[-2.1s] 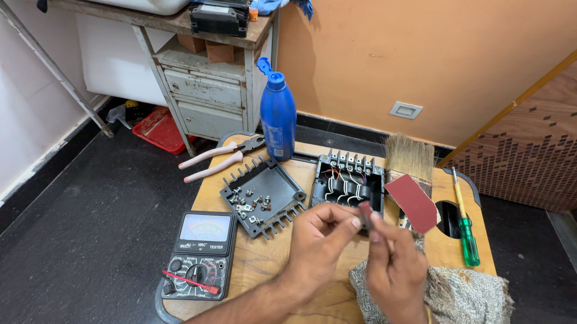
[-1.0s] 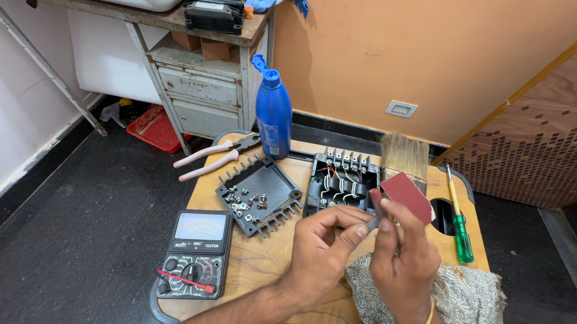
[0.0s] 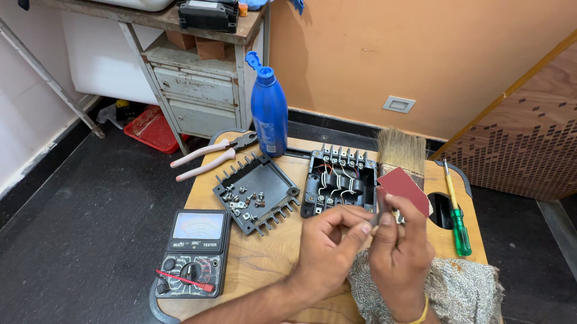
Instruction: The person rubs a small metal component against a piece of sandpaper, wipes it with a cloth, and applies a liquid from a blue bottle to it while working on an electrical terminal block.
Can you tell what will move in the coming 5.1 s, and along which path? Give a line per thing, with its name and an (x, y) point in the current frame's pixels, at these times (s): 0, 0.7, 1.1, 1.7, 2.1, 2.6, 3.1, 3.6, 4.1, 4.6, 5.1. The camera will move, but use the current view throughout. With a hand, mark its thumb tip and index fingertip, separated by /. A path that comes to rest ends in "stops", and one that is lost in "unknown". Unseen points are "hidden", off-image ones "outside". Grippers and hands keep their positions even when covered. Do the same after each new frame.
small flat metal strip: (373, 221) (356, 221) (351, 215) (356, 215) (346, 217) (334, 214) (348, 222) (386, 260) (375, 242) (384, 237) (382, 238)
rolled red sandpaper: (382, 202) (414, 208) (363, 226) (367, 205) (353, 222) (335, 237) (344, 250) hidden hidden hidden hidden
dirty grey cloth: (442, 291) (442, 291) (442, 291) (442, 291) (442, 291) (442, 291) (409, 287) (448, 287) (414, 279) (393, 290) (405, 291)
left hand: (366, 228)/(370, 227) (344, 212)/(352, 212) (341, 208)/(348, 211) (348, 214)/(352, 213) (341, 208)/(346, 211) (319, 201)/(329, 204) (338, 208)/(345, 214) (384, 246)/(386, 248) (367, 225)/(374, 231) (381, 240)/(380, 225) (393, 259)/(374, 266)
right hand: (389, 219)/(396, 202) (413, 222)/(421, 204) (366, 239)/(376, 224) (366, 223)/(374, 214) (360, 239)/(369, 225) (339, 250)/(338, 230) (400, 256)/(409, 253) (399, 223)/(397, 225) (456, 210)/(438, 212) (385, 233)/(387, 220) (409, 224)/(406, 235)

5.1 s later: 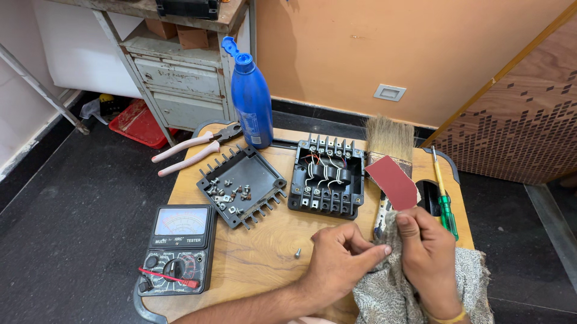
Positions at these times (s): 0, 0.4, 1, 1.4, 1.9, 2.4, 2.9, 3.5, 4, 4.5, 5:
small flat metal strip: (372, 229) (371, 230) (369, 232) hidden hidden hidden hidden hidden hidden (356, 225) (368, 224)
dirty grey cloth: (392, 284) (388, 281) (383, 281) (386, 284) (385, 282) (379, 276) (378, 274) (379, 273) (379, 278) (393, 277) (364, 278)
left hand: (383, 250)/(365, 258) (371, 235)/(368, 227) (363, 232)/(362, 219) (372, 246)/(368, 240) (377, 254)/(381, 234) (360, 232)/(365, 221) (363, 234)/(364, 227) (365, 231)/(347, 218) (377, 252)/(373, 237) (344, 215)/(355, 218) (356, 220)/(363, 219)
right hand: (400, 214)/(396, 225) (388, 231)/(389, 220) (381, 237)/(377, 223) (385, 231)/(374, 215) (385, 243)/(395, 231) (386, 247)/(395, 226) (389, 247)/(397, 222) (385, 254)/(391, 231) (377, 251)/(394, 234) (415, 245)/(406, 232) (387, 231)/(392, 217)

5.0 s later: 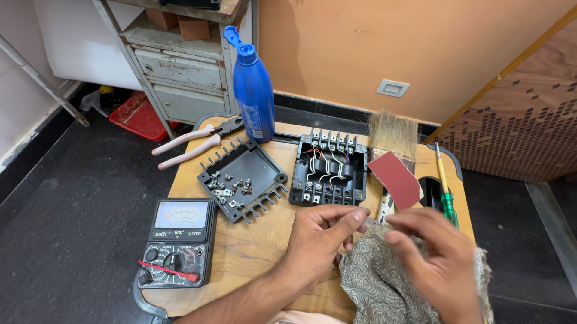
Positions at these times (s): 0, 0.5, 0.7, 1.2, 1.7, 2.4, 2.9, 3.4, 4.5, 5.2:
small flat metal strip: (371, 221) (359, 230) (348, 231) (273, 159) (276, 168) (336, 204) (347, 209) (353, 212) stops
blue flip-top bottle: (253, 95) (253, 95) (253, 95) (257, 96) (288, 71) (433, 191) (420, 196) (418, 193) (428, 188) (425, 186)
left hand: (358, 217)/(366, 216) (343, 229)/(352, 216) (335, 225)/(343, 222) (261, 172)/(259, 159) (266, 180)/(268, 171) (312, 216)/(317, 210) (332, 233)/(333, 219) (341, 245)/(338, 221) (341, 228)/(347, 221) (338, 229)/(345, 221)
right hand: (390, 228)/(395, 215) (377, 240)/(375, 230) (370, 231)/(365, 218) (251, 121)/(275, 52) (280, 98)/(307, 43) (404, 206)/(431, 145) (405, 215)/(406, 165) (407, 218)/(393, 169) (413, 221)/(387, 171) (414, 221)/(385, 174)

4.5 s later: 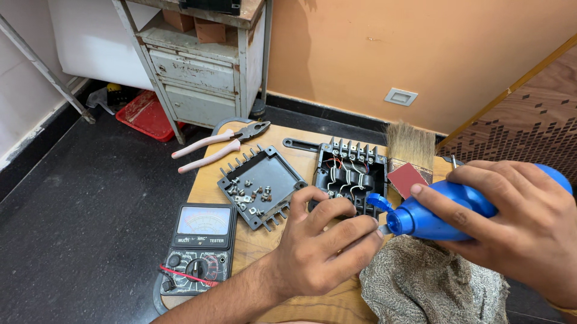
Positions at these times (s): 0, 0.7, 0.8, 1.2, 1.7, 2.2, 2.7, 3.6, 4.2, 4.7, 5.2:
small flat metal strip: (384, 229) (383, 229) (383, 229) (385, 231) (371, 222) (289, 171) (289, 168) (300, 164) (317, 167) (362, 187) (375, 173)
blue flip-top bottle: (460, 210) (457, 207) (457, 208) (458, 209) (491, 165) (313, 87) (279, 102) (273, 105) (283, 100) stops
left hand: (369, 245)/(378, 239) (367, 245)/(376, 239) (370, 247)/(376, 240) (370, 248)/(376, 242) (354, 250)/(355, 235) (272, 192)/(275, 181) (270, 185)/(275, 177) (277, 178)/(283, 171) (295, 188)/(300, 179) (327, 203)/(337, 203) (357, 180)/(356, 173)
right hand: (436, 238)/(414, 189) (436, 238)/(412, 192) (436, 238)/(412, 192) (433, 235)/(416, 189) (446, 186)/(499, 118) (298, 92)/(334, 43) (267, 102)/(291, 66) (267, 76)/(263, 53) (350, 105)/(348, 107) (382, 184)/(371, 192) (415, 184)/(361, 186)

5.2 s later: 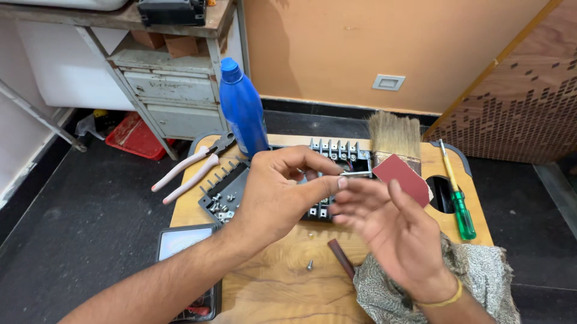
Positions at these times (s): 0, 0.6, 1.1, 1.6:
small flat metal strip: (355, 174) (377, 193) (395, 193) (456, 191)
left hand: (337, 183)/(336, 176) (362, 200)/(361, 194) (362, 206)/(366, 201) (355, 143)/(426, 158)
right hand: (401, 179)/(346, 187) (399, 200)/(391, 194) (414, 189)/(413, 189) (478, 184)/(483, 182)

